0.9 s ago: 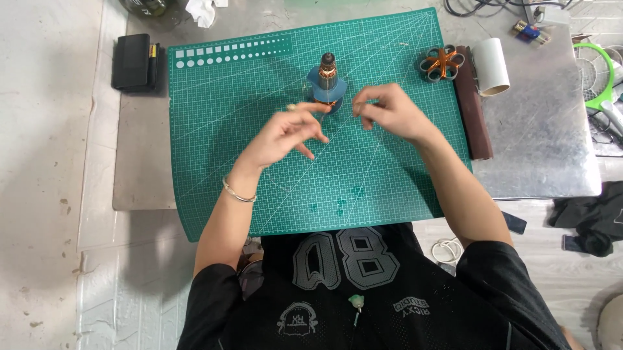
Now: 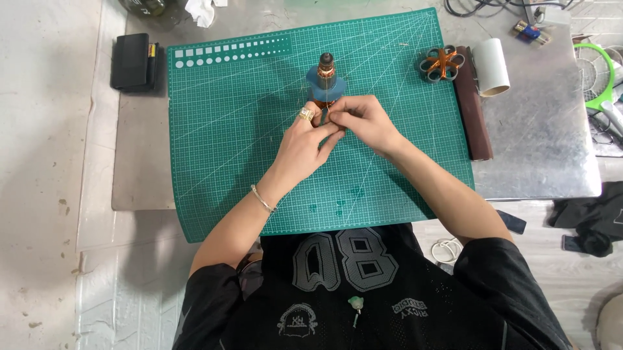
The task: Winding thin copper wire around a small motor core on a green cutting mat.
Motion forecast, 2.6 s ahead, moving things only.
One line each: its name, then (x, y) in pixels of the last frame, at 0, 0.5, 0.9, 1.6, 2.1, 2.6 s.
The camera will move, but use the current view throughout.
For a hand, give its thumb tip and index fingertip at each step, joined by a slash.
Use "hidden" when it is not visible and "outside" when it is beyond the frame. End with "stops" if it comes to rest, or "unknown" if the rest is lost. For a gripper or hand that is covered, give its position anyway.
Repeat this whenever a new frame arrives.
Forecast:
thin copper wire: (328, 111) (332, 107) (325, 111) (304, 100) (272, 98) (243, 100)
left hand: (340, 133)/(339, 134) (319, 110)/(320, 110) (308, 111)/(308, 116) (260, 102)/(262, 106) (197, 89)/(200, 92) (142, 85)/(144, 81)
right hand: (330, 113)/(324, 117) (352, 110)/(347, 120) (346, 113)/(337, 121) (353, 108)/(346, 116) (355, 108)/(348, 118) (358, 108)/(353, 119)

